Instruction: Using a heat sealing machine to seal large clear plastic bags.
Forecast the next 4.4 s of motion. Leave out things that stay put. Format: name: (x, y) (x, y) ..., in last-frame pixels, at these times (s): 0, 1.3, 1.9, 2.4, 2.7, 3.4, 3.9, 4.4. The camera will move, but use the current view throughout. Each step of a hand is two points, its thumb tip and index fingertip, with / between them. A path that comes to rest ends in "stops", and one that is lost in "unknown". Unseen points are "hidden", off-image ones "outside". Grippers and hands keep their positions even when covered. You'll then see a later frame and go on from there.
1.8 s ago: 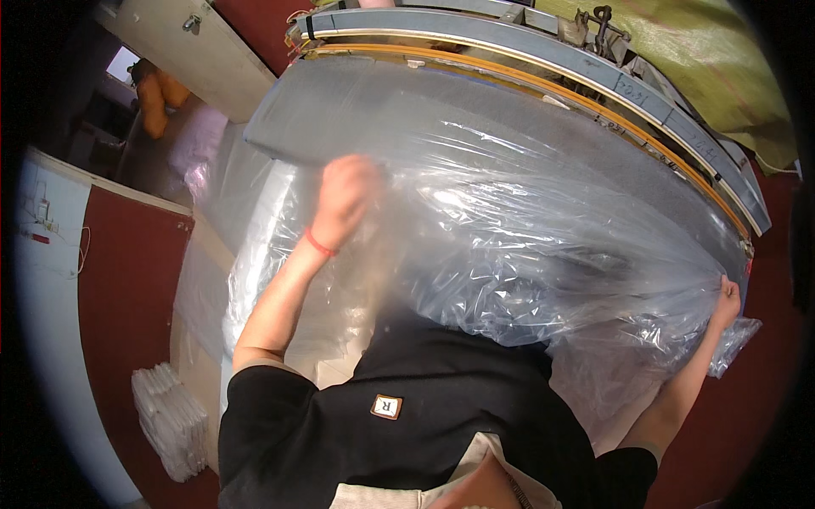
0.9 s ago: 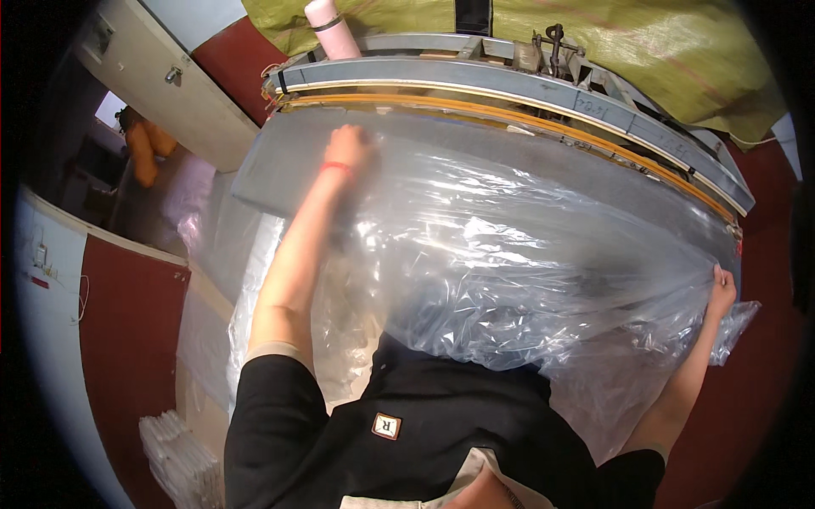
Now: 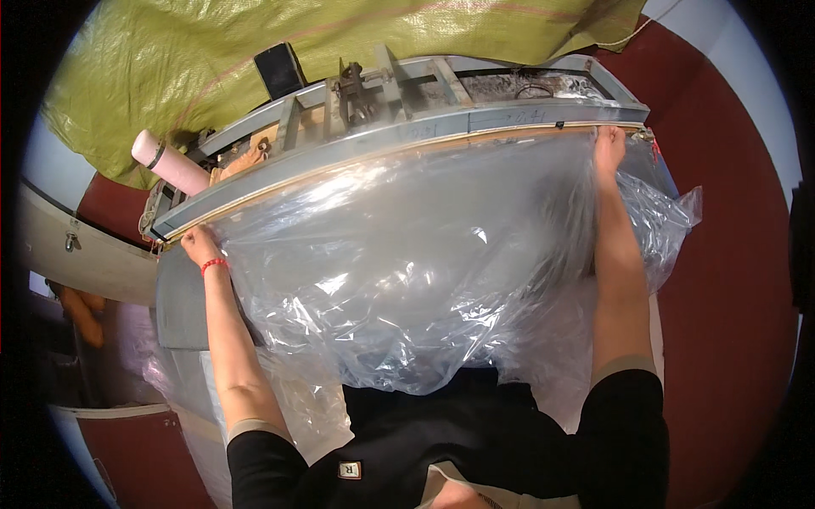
large clear plastic bag: (420, 261) (579, 327) (393, 468) stops
large clear plastic sheet: (223, 388) (223, 388) (223, 388) (223, 388) (224, 424) (204, 483) (248, 432) (237, 471)
left hand: (199, 221)/(199, 228) (485, 319)/(493, 302) (301, 355)/(301, 346) (229, 372)/(224, 365) (223, 406)/(223, 404) (266, 413)/(263, 411) (327, 368)/(319, 365) (287, 393)/(285, 390)
right hand: (600, 125)/(604, 129) (553, 276)/(549, 274) (663, 306)/(665, 305) (664, 271)/(669, 268) (637, 218)/(642, 212) (284, 398)/(274, 385) (343, 369)/(336, 356) (331, 408)/(303, 382)

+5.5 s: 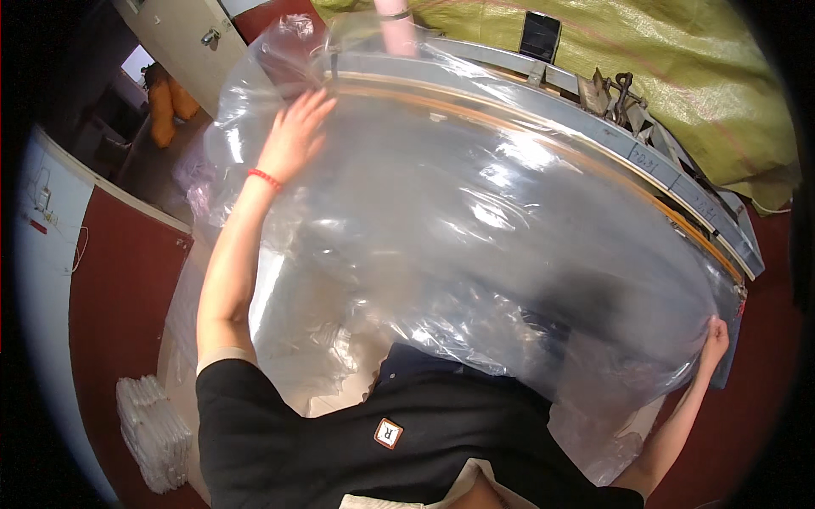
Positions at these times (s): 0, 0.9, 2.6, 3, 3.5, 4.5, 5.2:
large clear plastic sheet: (446, 242) (581, 291) (330, 266) (326, 269) (302, 294) (606, 307) (588, 308)
left hand: (302, 140)/(308, 115) (364, 136)/(344, 119) (235, 378)/(230, 382) (228, 421)/(228, 418) (246, 259)/(251, 234) (457, 124)/(457, 128) (472, 176)/(463, 183)
right hand: (715, 319)/(712, 326) (776, 332)/(781, 333) (722, 237)/(729, 228) (714, 225)/(721, 210) (563, 205)/(551, 184) (747, 364)/(749, 362) (695, 396)/(688, 406)

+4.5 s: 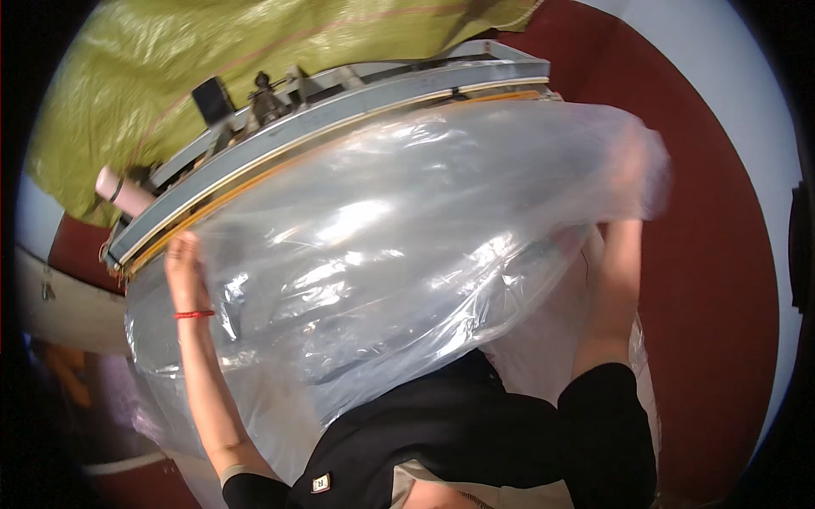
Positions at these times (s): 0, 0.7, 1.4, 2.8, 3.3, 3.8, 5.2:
large clear plastic sheet: (382, 255) (404, 255) (386, 247) (291, 302) (314, 285) (346, 248) (249, 336)
left hand: (185, 240)/(188, 242) (238, 253)/(237, 264) (236, 270)/(235, 274) (167, 285)/(157, 277) (139, 274)/(142, 274) (145, 259)/(147, 262) (153, 332)/(151, 330)
right hand: (610, 141)/(612, 137) (593, 209)/(598, 221) (532, 126)/(543, 127) (575, 132)/(579, 130) (592, 116)/(594, 119) (531, 96)/(534, 98) (197, 265)/(182, 242)

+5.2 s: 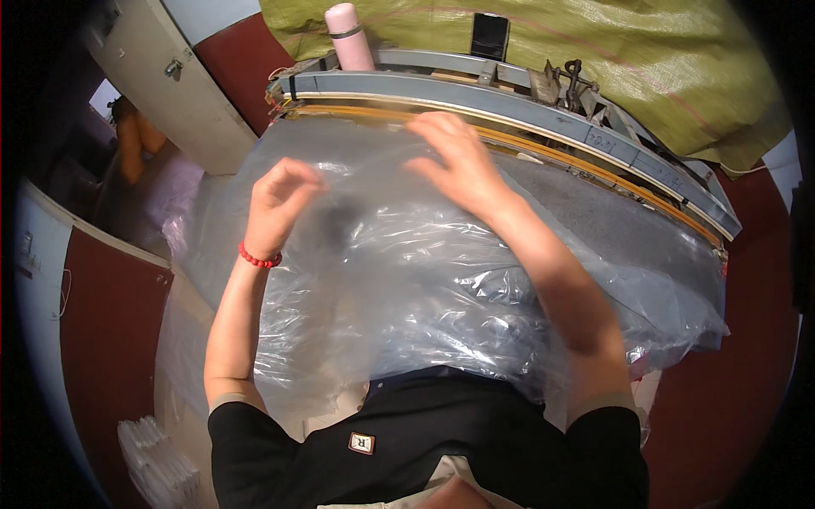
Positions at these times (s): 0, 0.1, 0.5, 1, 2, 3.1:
large clear plastic sheet: (427, 267) (419, 271) (467, 315) (471, 267) (580, 299) (464, 266)
left hand: (313, 184)/(313, 180) (307, 195)/(307, 189) (293, 283)/(295, 276) (275, 141)/(259, 122) (683, 316)/(676, 305) (198, 183)/(206, 164)
right hand: (423, 165)/(424, 133) (407, 167)/(409, 155) (706, 260)/(706, 258) (726, 315)/(726, 321) (719, 293)/(718, 297) (718, 296)/(719, 299)

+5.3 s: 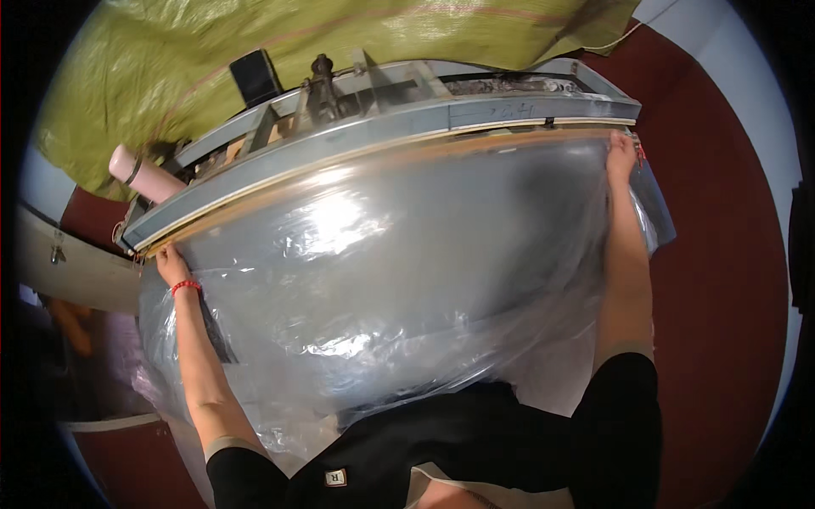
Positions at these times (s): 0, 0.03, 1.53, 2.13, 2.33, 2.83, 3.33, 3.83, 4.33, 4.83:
large clear plastic sheet: (395, 274) (394, 271) (302, 368) (386, 361) (332, 355) (371, 309) (445, 287) (464, 290) (371, 294) (355, 328)
left hand: (169, 240)/(173, 243) (169, 239)/(172, 243) (181, 338)/(177, 331) (241, 402)/(244, 395) (126, 349)/(127, 344) (161, 288)/(149, 281) (405, 236)/(404, 235) (594, 262)/(596, 256) (164, 364)/(166, 313) (273, 407)/(280, 417)
right hand: (614, 132)/(613, 134) (612, 131)/(611, 134) (248, 282)/(243, 254) (679, 188)/(677, 186) (687, 199)/(685, 200) (658, 198)/(664, 199) (654, 195)/(659, 200) (653, 193)/(657, 198) (656, 191)/(661, 194) (658, 190)/(662, 193)

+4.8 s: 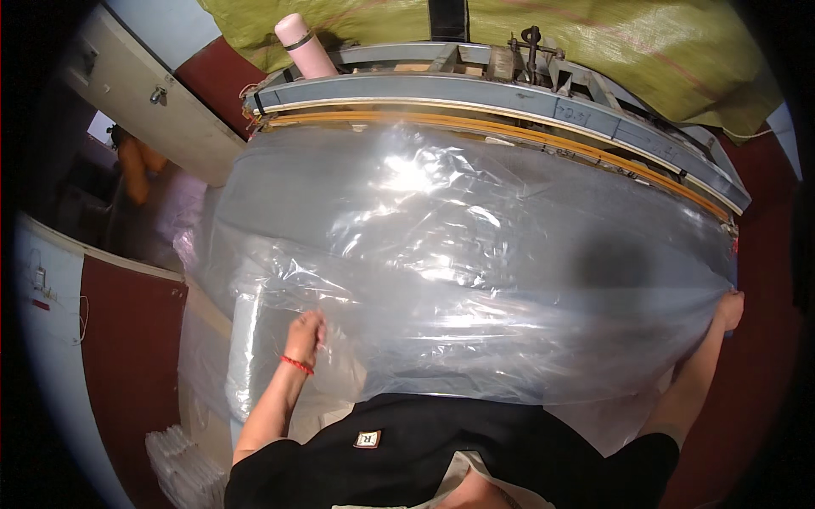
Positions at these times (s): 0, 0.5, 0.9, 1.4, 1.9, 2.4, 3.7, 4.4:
large clear plastic sheet: (446, 274) (449, 281) (460, 272) (503, 262) (506, 242) (498, 253) (385, 278) (393, 243)
left hand: (321, 312)/(322, 324) (365, 240)/(362, 203) (375, 166)/(371, 153) (310, 124)/(313, 128) (302, 116)/(299, 123) (293, 129)/(294, 148) (447, 210)/(454, 197) (176, 156)/(174, 151)
right hand: (735, 288)/(736, 294) (736, 289)/(736, 294) (756, 320)/(753, 318) (733, 241)/(731, 243) (717, 211)/(719, 217) (725, 224)/(727, 226) (483, 151)/(472, 148) (736, 261)/(733, 264)

